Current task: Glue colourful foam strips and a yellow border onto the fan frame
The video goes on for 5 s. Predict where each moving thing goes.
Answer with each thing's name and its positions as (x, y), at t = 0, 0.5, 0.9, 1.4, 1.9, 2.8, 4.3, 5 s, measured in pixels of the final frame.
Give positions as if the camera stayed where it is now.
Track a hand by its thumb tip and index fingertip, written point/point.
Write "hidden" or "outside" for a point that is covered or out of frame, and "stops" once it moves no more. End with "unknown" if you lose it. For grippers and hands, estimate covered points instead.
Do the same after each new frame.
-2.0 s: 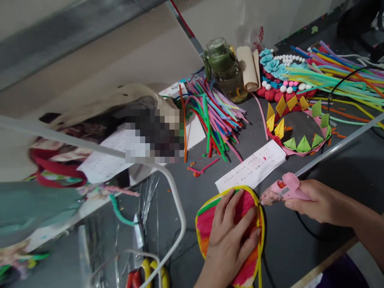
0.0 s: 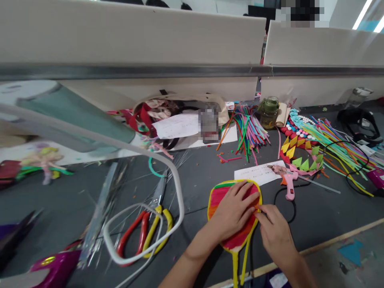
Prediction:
left hand: (253, 208)/(260, 196) (252, 205)/(260, 196) (252, 206)/(259, 194) (252, 204)/(259, 192) (253, 201)/(259, 190) (253, 199)/(256, 187) (257, 225)/(261, 217) (256, 225)/(262, 213)
right hand: (265, 220)/(252, 216) (263, 218)/(252, 213) (261, 215)/(252, 212) (264, 213)/(253, 209) (264, 210)/(253, 208) (260, 213)/(252, 210) (268, 214)/(257, 204) (272, 209)/(264, 207)

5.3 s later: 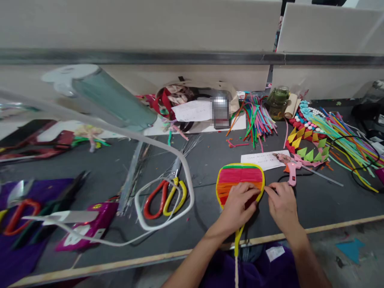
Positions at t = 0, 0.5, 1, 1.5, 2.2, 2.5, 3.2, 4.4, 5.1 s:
left hand: (253, 202)/(262, 194) (254, 202)/(262, 194) (254, 203)/(262, 193) (255, 202)/(264, 193) (245, 218)/(248, 217) (244, 215)/(253, 213) (243, 217)/(254, 216) (248, 214)/(257, 208) (249, 214)/(257, 210)
right hand: (271, 193)/(263, 189) (269, 194)/(261, 187) (270, 189)/(261, 181) (271, 193)/(261, 186) (271, 193)/(263, 188) (271, 194)/(263, 188) (271, 194)/(262, 188) (258, 216)/(256, 220) (258, 210)/(257, 217)

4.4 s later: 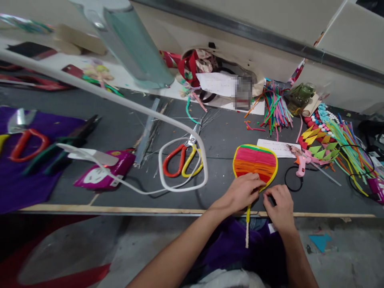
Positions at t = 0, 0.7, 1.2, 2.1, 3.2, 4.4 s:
pink hot glue gun: (302, 159) (302, 159) (302, 159) (302, 159) (300, 160) (310, 172)
left hand: (257, 191)/(266, 187) (258, 191)/(265, 189) (258, 190)/(266, 189) (269, 176)/(272, 180) (271, 185)/(274, 180) (268, 184)/(274, 178)
right hand: (266, 193)/(265, 197) (267, 189)/(265, 194) (268, 189)/(265, 193) (272, 190)/(267, 178) (295, 166)/(299, 169) (302, 181)/(303, 173)

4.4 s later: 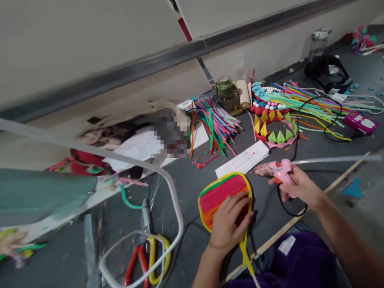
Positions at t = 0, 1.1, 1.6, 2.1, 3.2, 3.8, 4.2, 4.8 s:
pink hot glue gun: (280, 170) (276, 176) (275, 177) (275, 178) (275, 183) (276, 183) stops
left hand: (250, 211)/(252, 200) (248, 198)/(249, 192) (247, 195)/(242, 189) (249, 195)/(243, 192) (247, 207)/(249, 202) (248, 209)/(250, 199) stops
right hand: (277, 187)/(277, 170) (273, 187)/(270, 176) (273, 190)/(270, 181) (274, 191)/(271, 184) (275, 196)/(270, 183) (275, 196)/(271, 181) (275, 197)/(271, 185) (276, 199)/(271, 186)

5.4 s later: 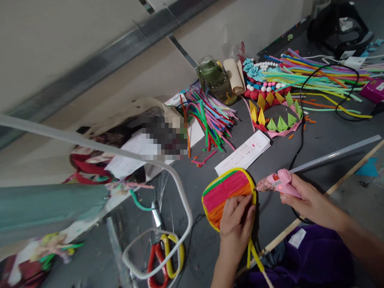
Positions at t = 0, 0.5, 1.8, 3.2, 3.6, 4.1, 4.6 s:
pink hot glue gun: (280, 182) (281, 185) (281, 182) (282, 187) (282, 188) (282, 189) (283, 192)
left hand: (252, 207)/(254, 195) (253, 207)/(254, 199) (253, 207)/(254, 202) (250, 212)/(254, 203) (250, 212)/(255, 204) stops
right hand: (282, 196)/(276, 182) (283, 198)/(276, 185) (281, 196)/(276, 174) (283, 201)/(276, 182) (283, 202)/(277, 184) (284, 205)/(277, 187) (284, 207)/(277, 189)

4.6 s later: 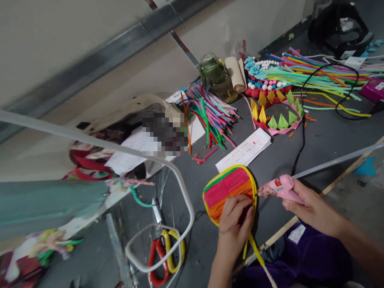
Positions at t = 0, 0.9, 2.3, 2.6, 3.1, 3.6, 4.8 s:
pink hot glue gun: (283, 188) (283, 189) (294, 155) stops
right hand: (284, 203)/(277, 185) (285, 204)/(278, 187) (270, 186)/(254, 188) (270, 185)/(252, 183) (270, 182)/(252, 182) stops

